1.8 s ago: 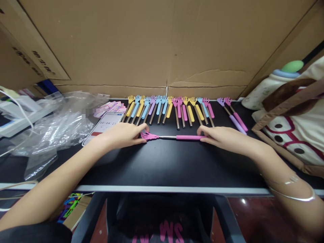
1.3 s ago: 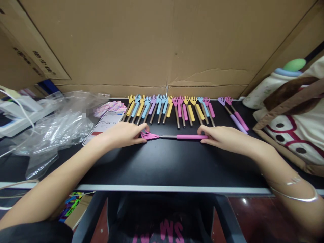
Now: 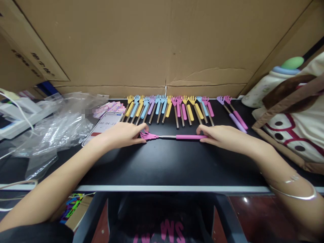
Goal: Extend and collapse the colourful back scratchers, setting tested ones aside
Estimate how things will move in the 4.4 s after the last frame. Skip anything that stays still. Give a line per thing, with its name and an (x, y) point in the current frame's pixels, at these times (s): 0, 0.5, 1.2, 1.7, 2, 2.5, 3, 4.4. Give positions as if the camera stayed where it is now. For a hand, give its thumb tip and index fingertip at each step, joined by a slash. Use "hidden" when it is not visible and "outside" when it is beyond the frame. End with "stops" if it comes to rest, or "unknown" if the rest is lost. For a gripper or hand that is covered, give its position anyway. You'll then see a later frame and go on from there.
pink telescopic back scratcher: (175, 137) (175, 136) (174, 138) (174, 137) (174, 137) (172, 137) (175, 139) (188, 127)
left hand: (145, 139)/(144, 132) (145, 139)/(144, 132) (145, 139)/(144, 132) (144, 139)/(144, 132) (144, 140)/(144, 132) (144, 139)/(142, 132) (146, 143)/(144, 135) (151, 140)/(154, 136)
right hand: (201, 138)/(201, 137) (201, 138)/(201, 136) (202, 139)/(201, 137) (201, 139)/(202, 137) (201, 138)/(202, 138) (199, 139)/(201, 139) (198, 140)/(201, 138) (192, 132)/(191, 133)

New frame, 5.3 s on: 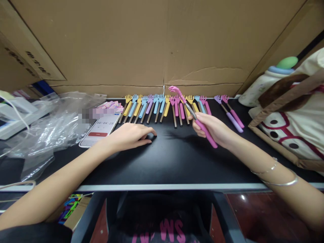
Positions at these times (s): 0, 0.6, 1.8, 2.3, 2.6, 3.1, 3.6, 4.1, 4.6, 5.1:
pink telescopic back scratcher: (193, 114) (183, 127) (185, 129) (175, 113) (182, 114) (177, 128) (169, 108) (179, 110) (185, 125) (174, 105)
left hand: (149, 140)/(153, 135) (152, 128)/(159, 125) (155, 129)/(151, 128) (79, 109)/(78, 112) (92, 112)/(92, 114) (165, 127)/(157, 130) (72, 99)/(70, 107) (108, 104)/(104, 108) (158, 122)/(150, 123) (70, 100)/(64, 106)
right hand: (195, 116)/(190, 118) (186, 129)/(182, 135) (191, 132)/(188, 129) (252, 124)/(256, 119) (249, 122)/(250, 118) (177, 130)/(181, 131) (255, 116)/(255, 114) (235, 116)/(235, 115) (190, 125)/(196, 128) (267, 112)/(264, 111)

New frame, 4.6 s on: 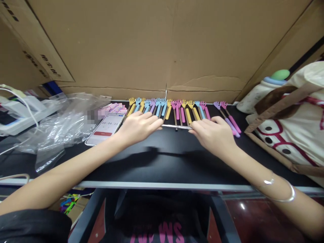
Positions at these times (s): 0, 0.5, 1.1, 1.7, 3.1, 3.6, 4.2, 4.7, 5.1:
pink telescopic back scratcher: (185, 128) (176, 109) (177, 113) (180, 114) (181, 113) (176, 111) (171, 109) (173, 113) (176, 115)
left hand: (160, 124)/(153, 125) (81, 101)/(75, 106) (94, 109)/(92, 110) (108, 110)/(108, 110) (113, 106)/(106, 108) (95, 105)/(90, 105) (90, 104)/(85, 109) (106, 108)/(104, 113) (128, 114)/(125, 117)
right hand: (190, 128)/(196, 131) (262, 119)/(260, 118) (248, 122)/(247, 122) (236, 119)/(234, 120) (241, 120)/(245, 119) (249, 119)/(252, 117) (245, 119)/(248, 118) (230, 119)/(233, 118) (220, 118)/(222, 117)

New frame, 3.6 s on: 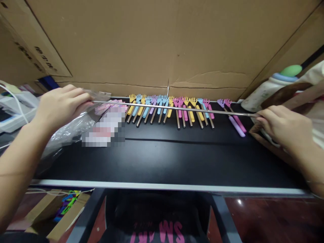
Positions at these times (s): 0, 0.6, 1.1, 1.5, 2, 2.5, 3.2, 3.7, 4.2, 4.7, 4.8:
pink telescopic back scratcher: (178, 109) (174, 106) (176, 111) (179, 113) (182, 124) (180, 125) (179, 132) (180, 123) (176, 113) (176, 115) (176, 115)
left hand: (93, 102)/(88, 101) (88, 100)/(83, 106) (105, 105)/(103, 110) (128, 112)/(125, 115) (160, 121)/(155, 125) (166, 124)/(160, 127) (167, 131)/(160, 130) (141, 122)/(134, 118) (91, 105)/(81, 102) (89, 109)/(80, 111) (89, 109)/(80, 110)
right hand: (255, 118)/(259, 116) (252, 117)/(254, 116) (236, 117)/(238, 116) (225, 116)/(227, 115) (191, 125)/(194, 126) (187, 126)/(190, 127) (182, 133)/(184, 131) (207, 126)/(213, 127) (249, 120)/(250, 120) (252, 125)/(254, 122) (253, 125)/(255, 122)

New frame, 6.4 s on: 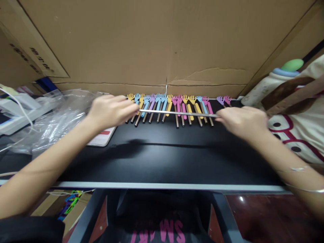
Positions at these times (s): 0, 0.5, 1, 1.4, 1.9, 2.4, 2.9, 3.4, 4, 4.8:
pink telescopic back scratcher: (184, 113) (175, 107) (176, 106) (182, 125) (177, 110) (179, 114) (180, 131) (183, 114) (175, 110) (182, 126)
left hand: (134, 110)/(128, 110) (79, 104)/(76, 104) (117, 101)/(117, 104) (170, 123)/(159, 123) (85, 102)/(83, 107) (121, 110)/(121, 114) (166, 127)/(160, 131) (134, 112)/(125, 112) (88, 103)/(89, 108) (156, 124)/(147, 124)
right hand: (217, 117)/(223, 117) (253, 118)/(258, 117) (211, 111)/(217, 113) (181, 125)/(191, 125) (253, 119)/(256, 124) (218, 118)/(221, 121) (180, 131)/(187, 133) (218, 119)/(227, 122) (245, 121)/(246, 122) (188, 128)/(196, 129)

